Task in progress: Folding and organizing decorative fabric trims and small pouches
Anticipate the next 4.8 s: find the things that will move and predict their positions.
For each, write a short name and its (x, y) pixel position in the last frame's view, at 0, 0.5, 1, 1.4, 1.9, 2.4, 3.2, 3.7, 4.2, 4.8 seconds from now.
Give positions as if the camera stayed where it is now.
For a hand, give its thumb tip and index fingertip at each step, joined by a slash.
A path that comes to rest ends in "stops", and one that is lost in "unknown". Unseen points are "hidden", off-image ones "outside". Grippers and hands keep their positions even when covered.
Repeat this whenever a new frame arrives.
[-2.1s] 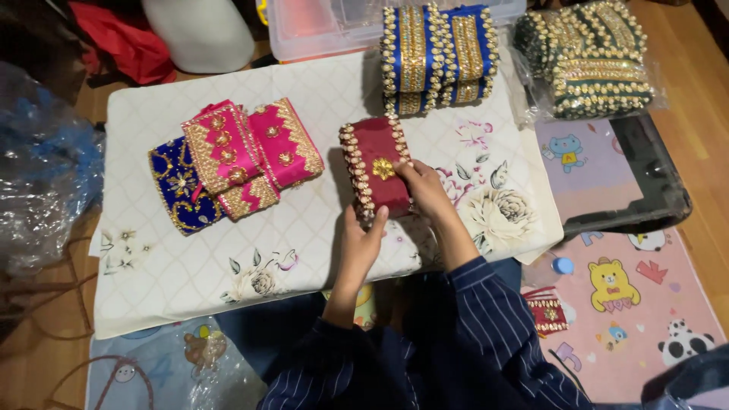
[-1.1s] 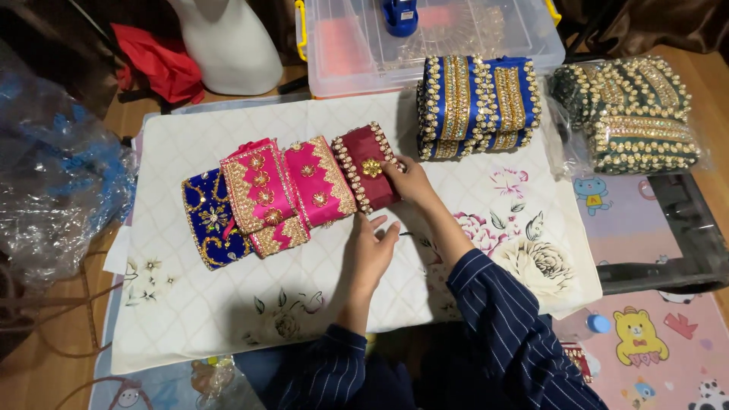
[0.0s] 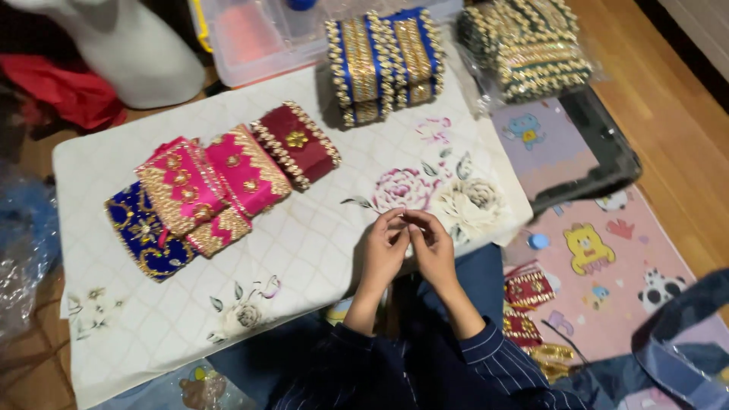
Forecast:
maroon beaded trim with ties: (522, 328) (522, 328) (522, 328) (522, 328) (522, 328) (536, 338) (540, 341) (517, 319) (510, 314) (511, 315)
maroon beaded trim with ties: (529, 287) (529, 287) (529, 287) (529, 287) (529, 287) (529, 287) (529, 287) (529, 287) (542, 308) (547, 309)
left hand: (410, 231)/(404, 210) (464, 271)/(466, 248) (520, 320)/(530, 298) (544, 332)/(553, 317) (543, 334)/(546, 318) (532, 333)/(529, 318) (535, 336)/(528, 322) (522, 323)/(515, 323) (515, 321)/(508, 319) (515, 323)/(508, 319)
right hand: (410, 228)/(406, 212) (472, 266)/(473, 251) (530, 313)/(539, 300) (546, 326)/(550, 314) (546, 330)/(558, 324) (522, 335)/(518, 336) (567, 356)/(563, 353) (538, 333)/(539, 331) (520, 309)/(521, 312) (526, 310)/(521, 311)

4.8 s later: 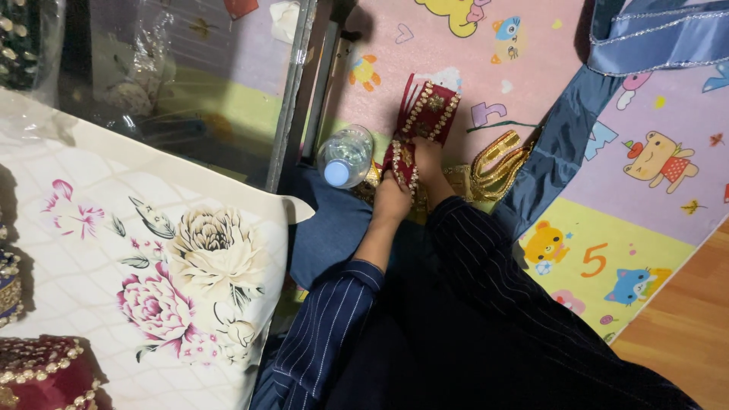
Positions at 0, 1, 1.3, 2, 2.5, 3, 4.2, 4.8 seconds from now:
maroon beaded trim with ties: (401, 164) (407, 174) (414, 160) (320, 265) (203, 259) (93, 259) (94, 277) outside
maroon beaded trim with ties: (429, 113) (403, 158) (407, 175) outside outside outside outside outside
left hand: (402, 183)/(397, 180) (406, 190)/(406, 195) (395, 215)/(395, 224) outside outside outside outside outside
right hand: (412, 138)/(414, 138) (425, 200)/(418, 199) (401, 250)/(401, 238) outside/(125, 403) outside outside outside outside

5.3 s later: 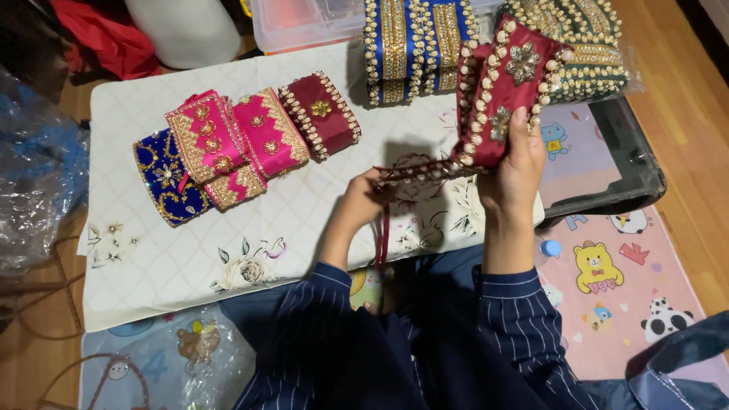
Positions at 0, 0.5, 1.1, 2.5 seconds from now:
maroon beaded trim with ties: (503, 102) (436, 166) (415, 187) (405, 195)
maroon beaded trim with ties: (478, 114) (431, 170) (415, 182) (404, 190)
left hand: (397, 199)/(395, 182) (325, 162)/(330, 142) (318, 184)/(322, 166) (407, 196)/(410, 176)
right hand: (526, 112)/(512, 107) (466, 161)/(457, 153) (490, 160)/(481, 158) (416, 194)/(417, 188)

